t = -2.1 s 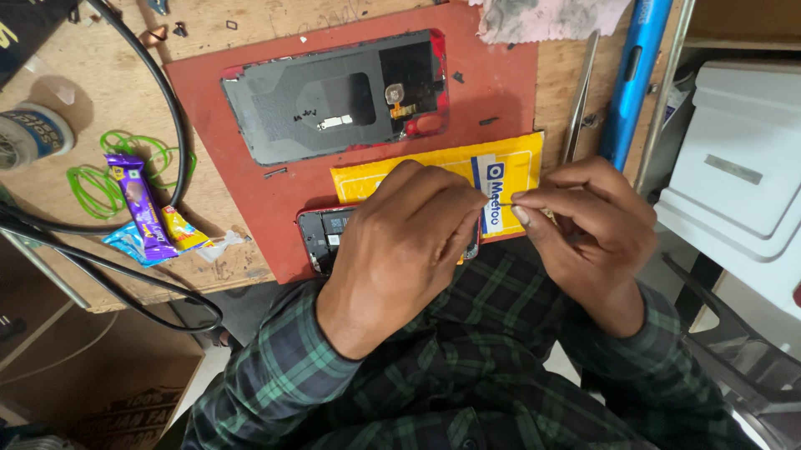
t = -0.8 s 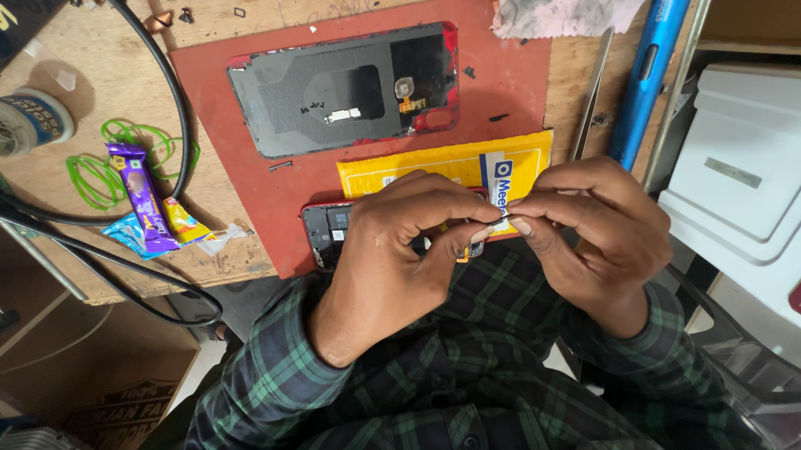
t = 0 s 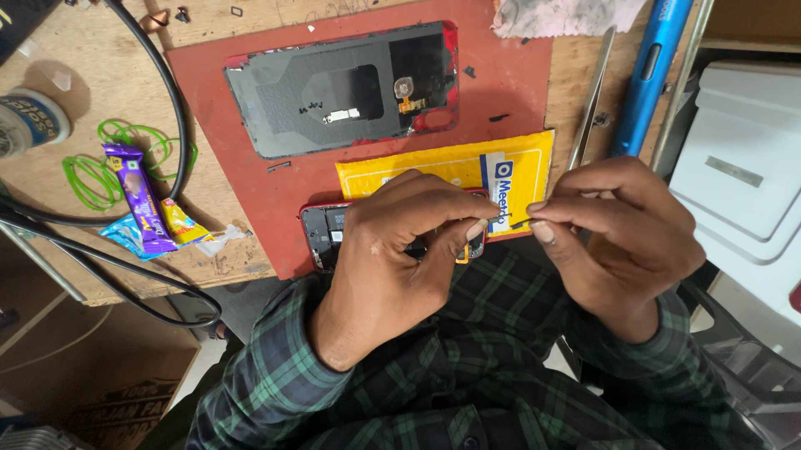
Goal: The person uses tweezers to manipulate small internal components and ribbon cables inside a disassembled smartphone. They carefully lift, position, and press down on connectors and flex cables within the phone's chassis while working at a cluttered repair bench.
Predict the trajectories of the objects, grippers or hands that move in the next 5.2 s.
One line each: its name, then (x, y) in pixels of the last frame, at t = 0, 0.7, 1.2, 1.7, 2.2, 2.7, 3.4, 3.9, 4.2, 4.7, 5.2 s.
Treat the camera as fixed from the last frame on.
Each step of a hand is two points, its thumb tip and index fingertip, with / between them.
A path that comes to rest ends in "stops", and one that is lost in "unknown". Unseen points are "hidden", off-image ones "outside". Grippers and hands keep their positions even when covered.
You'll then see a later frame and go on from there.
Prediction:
thin black strip component: (516, 222) (508, 215) (506, 219) (509, 224) (504, 226) (507, 234) (549, 176) (507, 178) (506, 177) (514, 187) (514, 213)
left hand: (467, 222)/(488, 208) (470, 226)/(493, 205) (472, 231)/(493, 213) (470, 236)/(498, 215) (490, 251)/(494, 216) (491, 251)/(491, 228) (480, 141)/(478, 126) (437, 194)/(429, 186) (391, 225)/(382, 219) (395, 223)/(396, 205) (422, 241)/(445, 221)
right hand: (527, 214)/(546, 193) (515, 212)/(531, 194) (510, 221)/(531, 203) (503, 223)/(524, 204) (510, 223)/(530, 203) (507, 225)/(532, 212) (564, 174)/(579, 165) (531, 177)/(537, 170) (527, 171)/(535, 166) (535, 178)/(535, 171) (524, 200)/(541, 191)

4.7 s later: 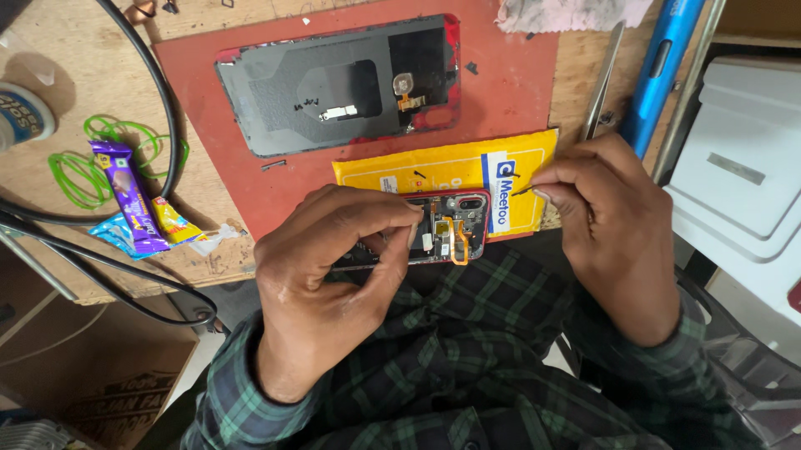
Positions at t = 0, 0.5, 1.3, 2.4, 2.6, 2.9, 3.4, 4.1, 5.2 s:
thin black strip component: (523, 190) (523, 215) (500, 237) (494, 248) (493, 247) (494, 245) (497, 244) (494, 240) (547, 194)
left hand: (405, 224)/(406, 205) (433, 243)/(456, 221) (459, 249)/(469, 229) (469, 243)/(460, 217) (469, 243)/(459, 216) (467, 250)/(459, 224) (453, 267)/(473, 229) (435, 266)/(466, 235) (387, 206)/(404, 174)
right hand: (544, 181)/(544, 174) (534, 201)/(550, 192) (515, 230)/(538, 214) (514, 243)/(536, 230) (515, 239)/(538, 228) (515, 237)/(537, 228) (508, 238)/(528, 230) (505, 245)/(525, 221) (566, 187)/(582, 178)

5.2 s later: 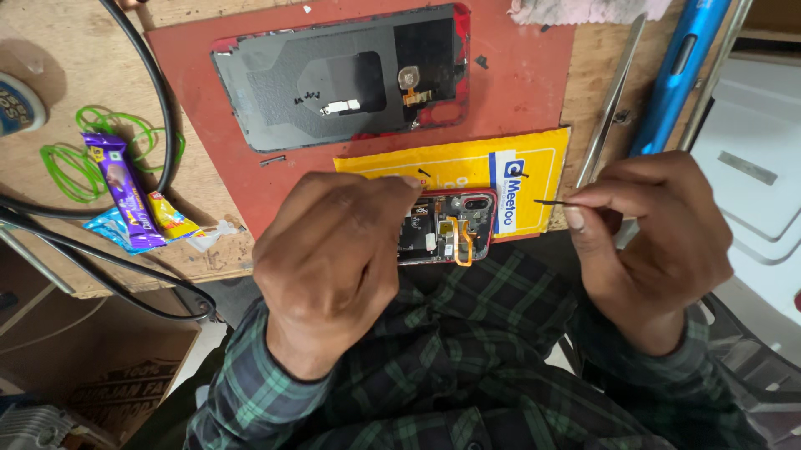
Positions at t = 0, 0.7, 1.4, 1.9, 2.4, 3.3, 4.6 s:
left hand: (385, 216)/(403, 185) (453, 197)/(460, 169) (428, 360)/(424, 361) outside outside (471, 242)/(475, 211) (432, 399)/(427, 353)
right hand: (571, 196)/(589, 186) (566, 188)/(584, 177) (570, 183)/(583, 181) (570, 189)/(580, 181) (627, 104)/(632, 98) (695, 42)/(669, 20) (617, 253)/(620, 248)

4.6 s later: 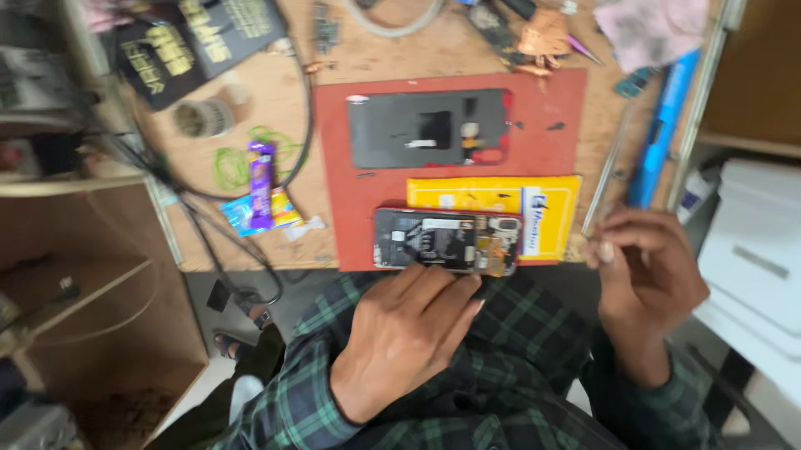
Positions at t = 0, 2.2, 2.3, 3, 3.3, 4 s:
left hand: (476, 309)/(476, 278) (279, 396)/(286, 378) (285, 388)/(291, 372) (289, 388)/(296, 372) (274, 443)/(285, 422) (306, 297)/(303, 283)

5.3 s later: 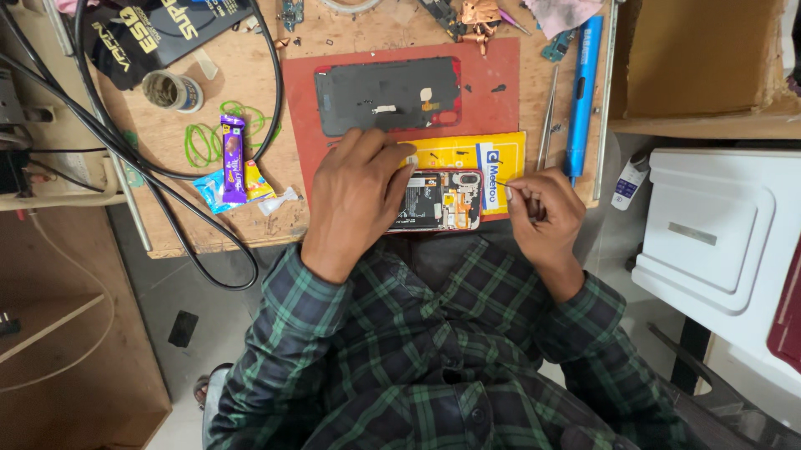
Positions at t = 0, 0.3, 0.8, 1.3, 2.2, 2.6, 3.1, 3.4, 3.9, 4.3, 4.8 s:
thin black strip component: (501, 184) (499, 184) (499, 183) (502, 182) (506, 180) (514, 197) (498, 239) (501, 243) (503, 245) (494, 220) (479, 161)
opened red smartphone chassis: (414, 200) (416, 203) (416, 205) (416, 206) (415, 202) (416, 200) (433, 179) stops
left hand: (410, 169)/(408, 152) (427, 227)/(411, 158) (425, 247)/(423, 162) (426, 244)/(423, 165) (428, 250)/(423, 159) (430, 245)/(426, 164) (486, 252)/(483, 226) (487, 249)/(486, 231) (490, 250)/(485, 232) (480, 230)/(473, 215) (455, 206)/(453, 142)
right hand: (511, 186)/(515, 183) (509, 188)/(513, 182) (509, 188)/(512, 182) (510, 188)/(515, 181) (515, 185)/(520, 180) (524, 196)/(532, 195) (507, 236)/(520, 228) (517, 235)/(526, 228) (513, 246)/(529, 234) (503, 218)/(513, 210) (487, 165)/(495, 155)

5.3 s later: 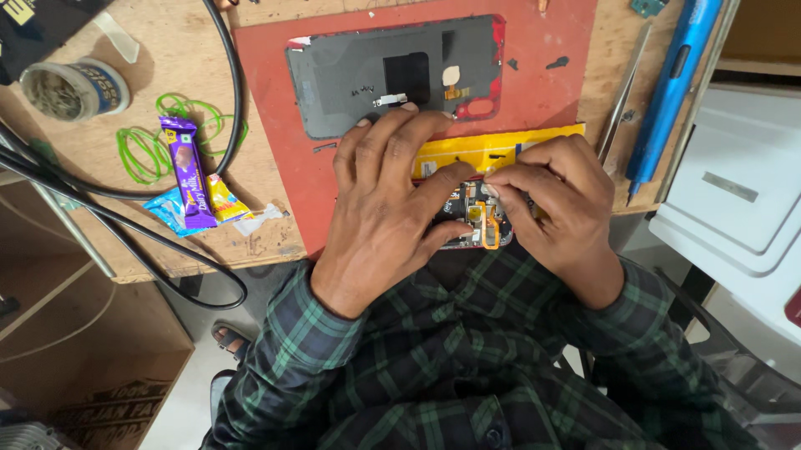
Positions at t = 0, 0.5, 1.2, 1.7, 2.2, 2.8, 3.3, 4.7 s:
metal tweezers: (623, 98) (623, 98) (623, 98) (623, 98) (623, 98) (623, 98) (623, 98) (559, 238)
left hand: (465, 235)/(463, 172) (464, 234)/(464, 176) (466, 230)/(467, 169) (471, 231)/(470, 168) (470, 233)/(469, 168) (470, 234)/(474, 167) (466, 230)/(478, 173) (469, 221)/(480, 163)
right hand: (491, 184)/(497, 171) (497, 191)/(494, 176) (500, 184)/(498, 174) (495, 184)/(495, 166) (494, 191)/(493, 178) (508, 186)/(505, 174) (565, 169)/(565, 156) (531, 217)/(548, 223)

